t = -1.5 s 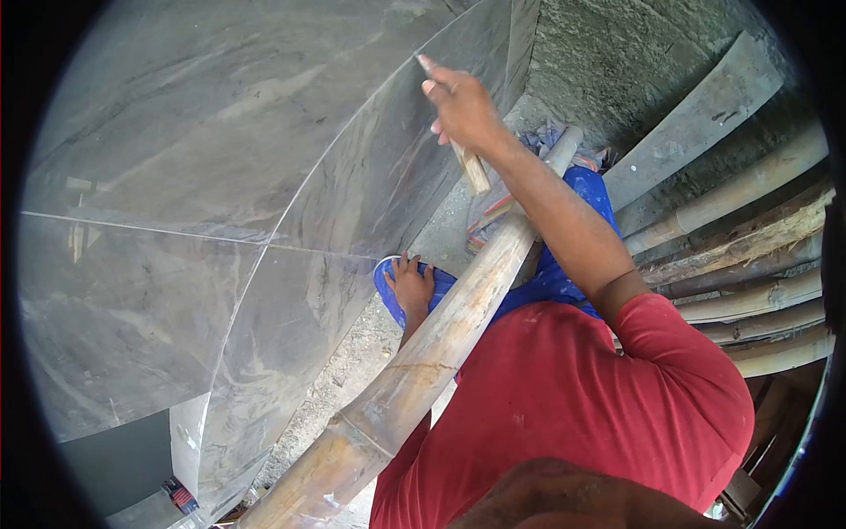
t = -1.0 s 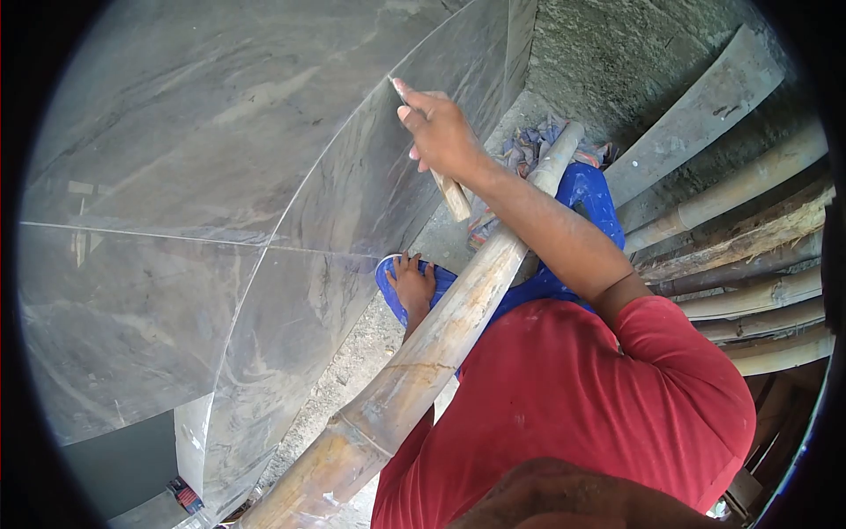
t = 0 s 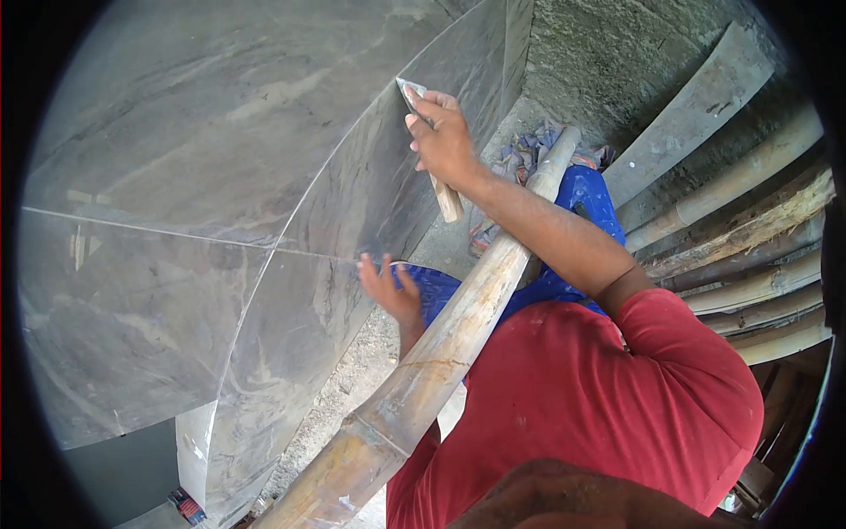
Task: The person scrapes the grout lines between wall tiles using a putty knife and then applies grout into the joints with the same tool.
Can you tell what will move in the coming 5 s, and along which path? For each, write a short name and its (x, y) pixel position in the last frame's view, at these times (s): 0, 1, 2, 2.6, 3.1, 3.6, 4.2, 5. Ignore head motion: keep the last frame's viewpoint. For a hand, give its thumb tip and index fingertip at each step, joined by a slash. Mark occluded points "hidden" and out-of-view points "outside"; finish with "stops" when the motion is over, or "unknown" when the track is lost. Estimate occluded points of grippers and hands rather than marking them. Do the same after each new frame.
putty knife with wooden handle: (430, 148) (437, 135) (445, 119) (452, 115) (445, 141) (441, 132) (434, 144) (414, 187)
right hand: (410, 118)/(406, 94) (419, 107)/(415, 82) (432, 90)/(429, 67) (439, 85)/(434, 69) (427, 104)/(419, 83) (423, 97)/(418, 77) (412, 118)/(406, 95) (392, 150)/(384, 128)

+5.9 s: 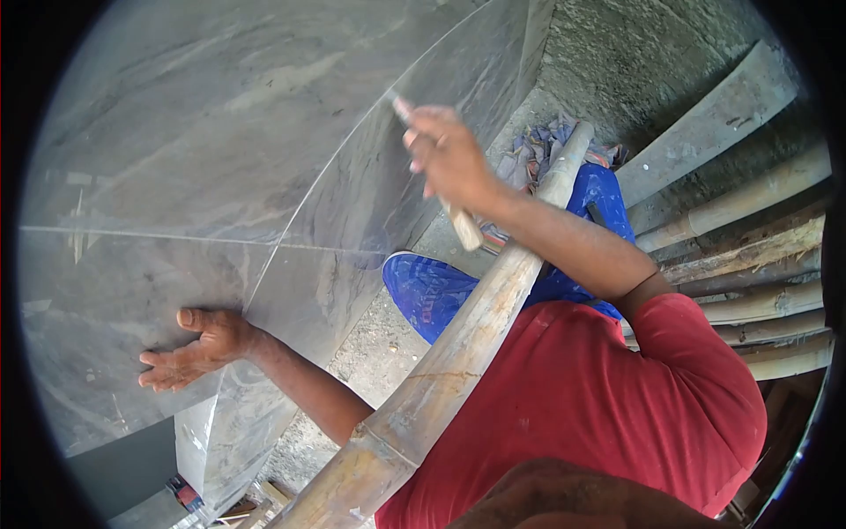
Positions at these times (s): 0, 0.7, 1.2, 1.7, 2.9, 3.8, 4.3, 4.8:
putty knife with wooden handle: (435, 172) (462, 143) (468, 115) (405, 202) (398, 235) (397, 233) (403, 237) (412, 243)
right hand: (413, 134)/(407, 108) (447, 99)/(441, 81) (455, 80)/(453, 59) (380, 170)/(372, 133) (384, 239)/(374, 184) (419, 253)/(394, 211) (425, 261)/(401, 218) (429, 257)/(412, 227)

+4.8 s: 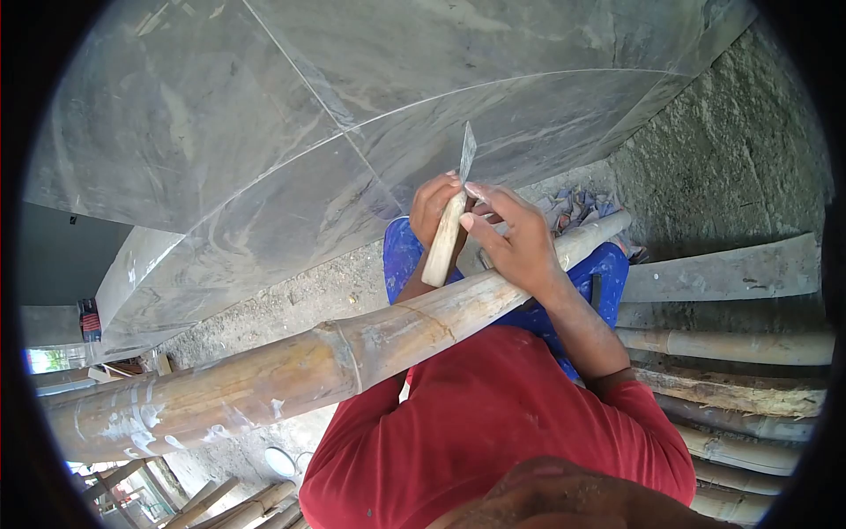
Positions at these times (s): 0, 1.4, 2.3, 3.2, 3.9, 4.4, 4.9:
putty knife with wooden handle: (455, 205) (389, 203) (384, 203) (387, 196) (379, 196) (390, 186) (374, 196)
left hand: (474, 196)/(455, 180) (394, 162)/(380, 155) (392, 163)/(377, 159) (401, 157)/(390, 151) (401, 154)/(387, 147) (411, 148)/(400, 140) (394, 157)/(381, 151)
right hand: (469, 221)/(469, 189) (501, 258)/(497, 239) stops

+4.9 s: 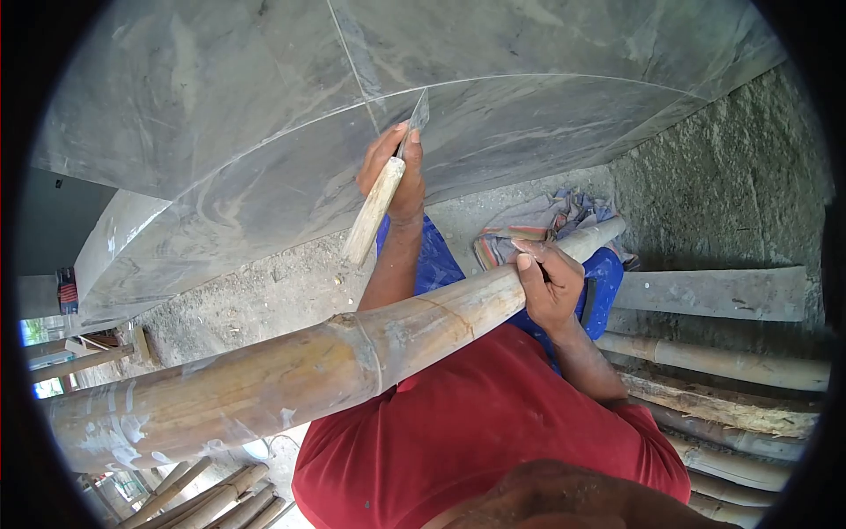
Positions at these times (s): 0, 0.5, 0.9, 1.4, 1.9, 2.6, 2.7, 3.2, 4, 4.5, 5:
putty knife with wooden handle: (390, 175) (398, 169) (375, 185) (360, 194) (451, 203) (473, 140) (474, 155) (473, 133) (475, 130) (472, 129) (457, 130)
left hand: (416, 136)/(404, 127) (428, 131)/(417, 120) (395, 145)/(382, 139) (377, 149)/(363, 144) (459, 176)/(459, 157) (185, 128)/(123, 136) (173, 103)/(106, 125) unknown
right hand: (519, 259)/(517, 242) (519, 258)/(517, 242) (519, 258)/(517, 242) (522, 256)/(516, 240) (456, 200)/(470, 155) (489, 157)/(443, 118) (474, 156)/(421, 132) (468, 131)/(403, 115) (469, 129)/(406, 111) (470, 130)/(406, 112) (461, 131)/(399, 116)

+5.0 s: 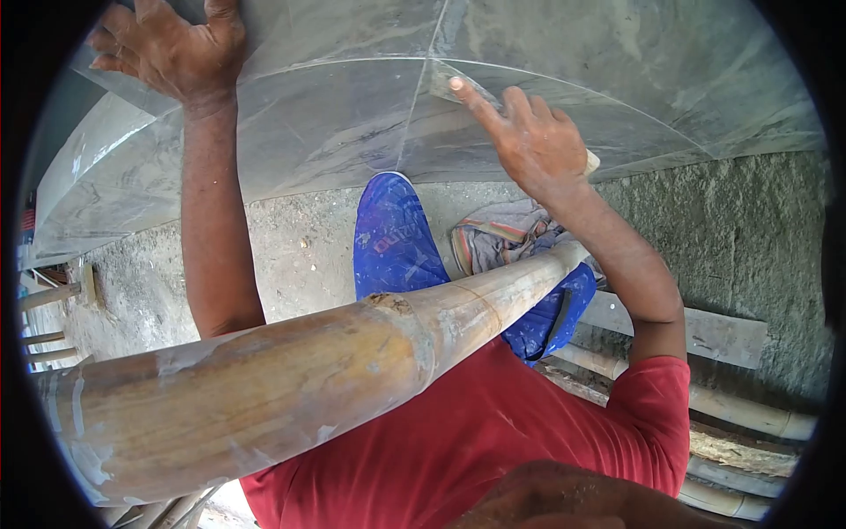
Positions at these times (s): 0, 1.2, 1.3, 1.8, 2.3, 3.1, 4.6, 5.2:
putty knife with wooden handle: (512, 119) (520, 128) (510, 126) (506, 127) (510, 131) (503, 129) (568, 136) (560, 136)
right hand: (510, 120)/(461, 85) (512, 127)/(466, 88) (510, 125)/(462, 86) (494, 127)/(454, 90) (495, 130)/(458, 96) (495, 128)/(453, 90) (551, 128)/(535, 98) (550, 129)/(544, 98)

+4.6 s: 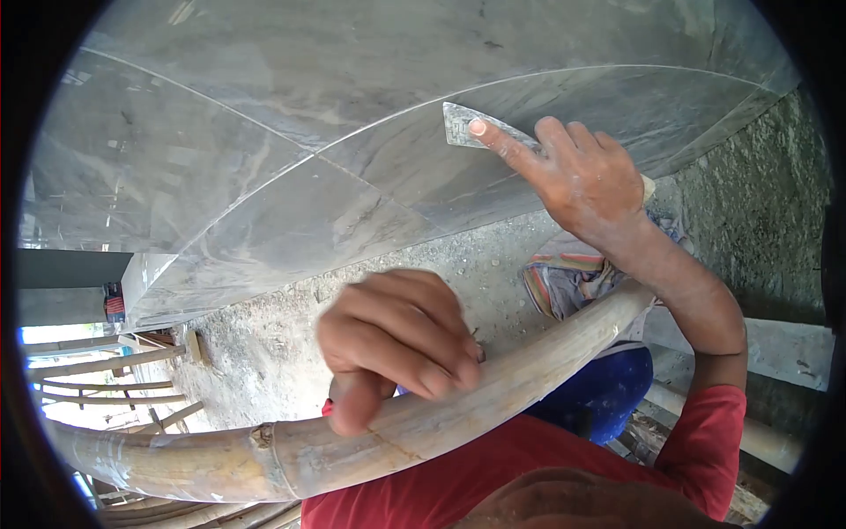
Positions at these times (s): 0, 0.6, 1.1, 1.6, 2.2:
putty knife with wooden handle: (549, 156) (544, 157) (556, 166) (521, 168) (511, 165)
left hand: (325, 428)/(448, 387) (406, 442)/(461, 454) (460, 310)/(521, 320) (509, 345)/(530, 335) (509, 338)/(536, 323)
right hand: (525, 152)/(469, 127) (519, 156)/(479, 121) (521, 155)/(479, 130) (498, 156)/(442, 135) (473, 160)/(419, 139)

